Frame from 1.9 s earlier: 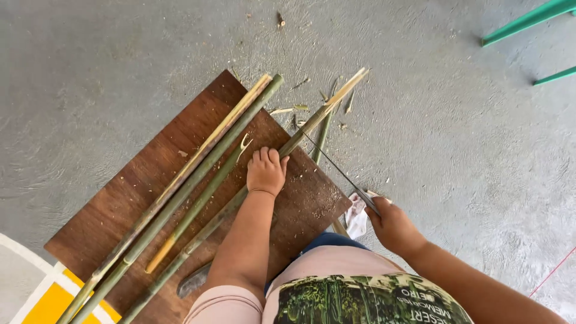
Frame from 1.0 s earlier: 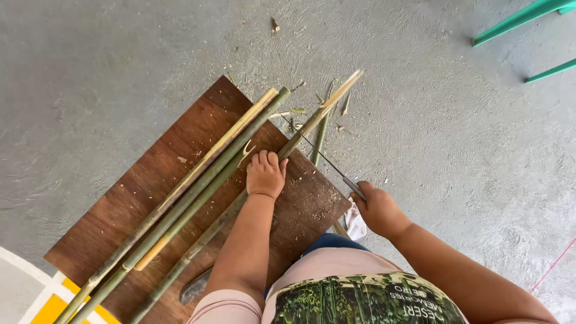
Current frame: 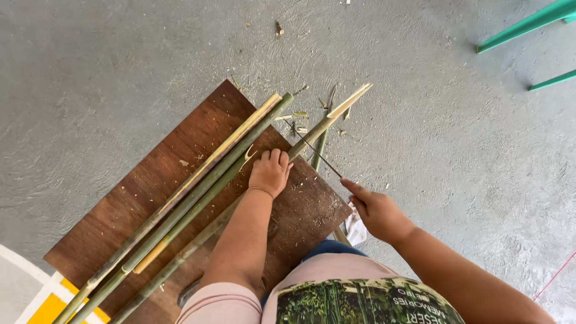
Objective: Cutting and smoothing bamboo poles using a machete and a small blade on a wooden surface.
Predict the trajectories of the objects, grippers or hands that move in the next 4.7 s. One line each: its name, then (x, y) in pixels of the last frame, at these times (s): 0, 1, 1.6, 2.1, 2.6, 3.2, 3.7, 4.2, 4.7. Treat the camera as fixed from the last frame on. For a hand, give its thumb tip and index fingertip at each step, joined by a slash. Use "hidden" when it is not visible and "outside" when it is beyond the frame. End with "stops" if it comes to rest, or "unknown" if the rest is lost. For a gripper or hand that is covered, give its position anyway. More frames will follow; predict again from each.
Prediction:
folding hand saw: (329, 166) (345, 183) (340, 179) (345, 189) (343, 184) (335, 176) (335, 169) (343, 180) (346, 187)
bamboo pole with splintered end: (230, 212) (231, 211) (228, 211) (242, 210) (238, 218) (238, 213) (239, 209) (236, 214) (237, 218)
left hand: (290, 166)/(281, 160) (292, 165)/(278, 159) (291, 167)/(279, 161) (299, 172)/(292, 160) (297, 173)/(290, 159) (298, 169)/(285, 168) stops
right hand: (351, 201)/(343, 182) (369, 222)/(361, 198) (360, 211)/(351, 189) (370, 225)/(362, 201) (365, 220)/(358, 198) (358, 210)/(350, 188) (356, 205)/(348, 184) (367, 220)/(357, 195) (373, 227)/(364, 203)

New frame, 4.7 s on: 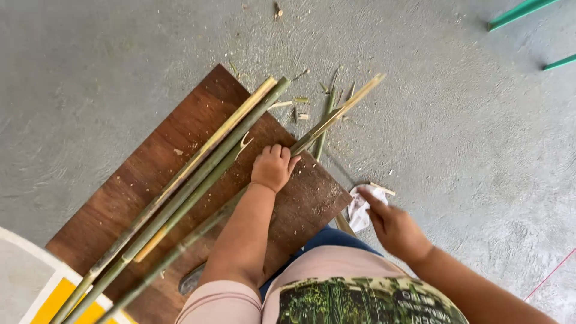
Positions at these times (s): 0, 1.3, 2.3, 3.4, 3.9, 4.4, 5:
folding hand saw: (343, 172) (343, 178) (327, 148) (336, 153) (334, 155) (336, 156) (345, 161)
bamboo pole with splintered end: (233, 203) (229, 213) (226, 211) (222, 212) stops
left hand: (298, 156)/(283, 156) (295, 155)/(283, 160) (281, 154)/(269, 144) (279, 177)/(263, 174) (277, 176)/(260, 175) stops
right hand: (370, 213)/(362, 189) (368, 219)/(361, 195) (351, 182)/(341, 160) (362, 188)/(355, 167) (357, 189)/(350, 168) (356, 187)/(352, 166) (368, 196)/(363, 174)

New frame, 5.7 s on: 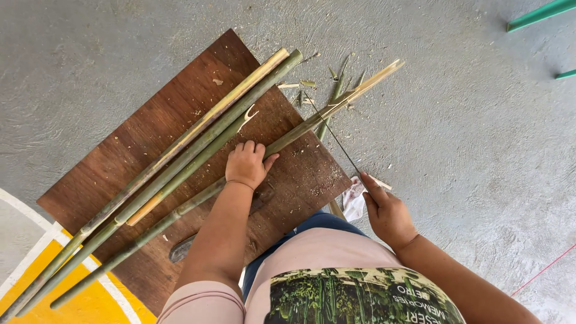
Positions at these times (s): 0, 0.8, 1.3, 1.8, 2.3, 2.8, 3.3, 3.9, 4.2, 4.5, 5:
folding hand saw: (348, 157) (344, 162) (341, 160) (342, 164) (356, 164) (343, 163) (340, 160) (343, 165) (332, 148) (340, 156) (342, 159)
bamboo pole with splintered end: (217, 186) (231, 185) (230, 187) (238, 183) (249, 169) stops
left hand: (276, 156)/(259, 156) (289, 152)/(277, 144) (290, 151)/(278, 146) (295, 149)/(284, 142) (310, 140)/(297, 133) (313, 140)/(301, 132) (314, 141)/(301, 135) (314, 141)/(300, 137) (315, 142)/(301, 138) (315, 143)/(299, 135) (310, 137)/(298, 131)
right hand: (365, 198)/(363, 175) (364, 206)/(361, 183) (362, 202)/(358, 178) (363, 203)/(358, 179) (378, 209)/(377, 186) (366, 208)/(362, 184) (361, 201)/(357, 178) (363, 207)/(359, 183) (350, 190)/(347, 168) (357, 197)/(354, 176) (358, 197)/(355, 175)

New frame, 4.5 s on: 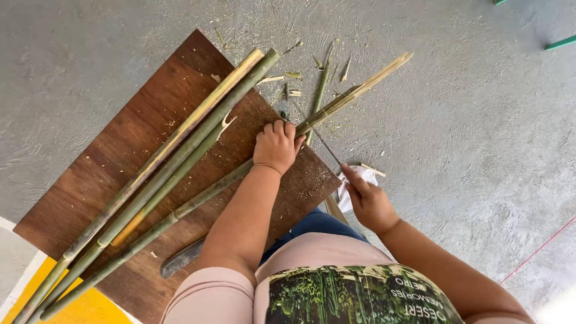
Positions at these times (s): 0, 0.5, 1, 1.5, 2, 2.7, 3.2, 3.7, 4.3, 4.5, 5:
folding hand saw: (329, 150) (332, 153) (327, 154) (324, 146) (322, 139) (318, 140) (325, 149) (321, 142) (318, 141) stops
right hand: (350, 191)/(345, 169) (351, 189)/(347, 167) (346, 192)/(342, 172) (345, 187)/(341, 166) (341, 180)/(337, 159) (338, 179)/(333, 158) (342, 184)/(339, 163) (340, 183)/(336, 162) (335, 179)/(332, 158) stops

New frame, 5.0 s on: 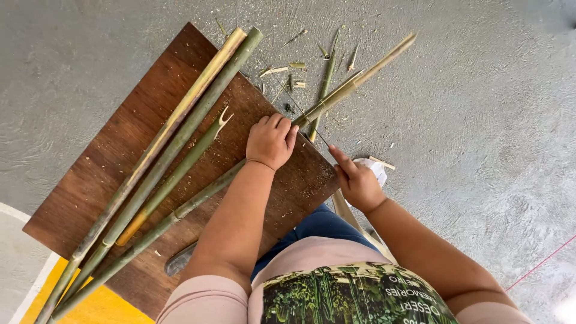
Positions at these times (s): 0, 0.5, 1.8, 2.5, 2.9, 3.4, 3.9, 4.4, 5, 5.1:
folding hand saw: (316, 131) (330, 149) (325, 141) (325, 136) (329, 144) (330, 146) (326, 142) (329, 142) (316, 132) (323, 134)
bamboo pole with splintered end: (236, 169) (234, 172) (238, 170) (228, 180) (238, 170) stops
left hand: (295, 125)/(286, 127) (293, 122)/(284, 124) (299, 127)/(287, 113) stops
right hand: (337, 170)/(332, 148) (351, 183)/(346, 162) (348, 183)/(342, 158) (345, 176)/(341, 153) (351, 185)/(346, 161) (350, 185)/(345, 162) (346, 179)/(341, 158) (347, 179)/(342, 156) (337, 168)/(333, 145) (340, 171)/(336, 149)

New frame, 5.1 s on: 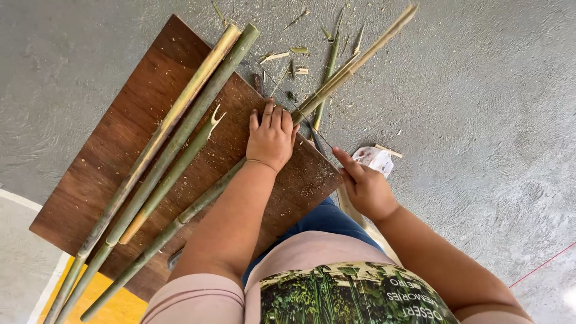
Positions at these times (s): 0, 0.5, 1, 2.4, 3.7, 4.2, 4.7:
folding hand saw: (320, 133) (307, 118) (315, 125) (368, 12) (299, 144) (333, 63) (333, 86)
bamboo pole with splintered end: (235, 169) (233, 170) (212, 189) (216, 186) (216, 182) stops
thin bamboo sliver: hidden hidden hidden (328, 86) (286, 115) (324, 108) (347, 143)
left hand: (296, 127)/(286, 113) (293, 128)/(280, 114) (267, 146)/(256, 143) (269, 141)/(257, 138) (268, 137)/(257, 133) (267, 139)/(259, 127) (265, 141)/(261, 127)
right hand: (338, 171)/(333, 149) (330, 158)/(324, 136) (334, 154)/(337, 125) (348, 72)/(361, 60) (312, 161)/(325, 158) (334, 117)/(346, 109) (344, 151)/(356, 149)

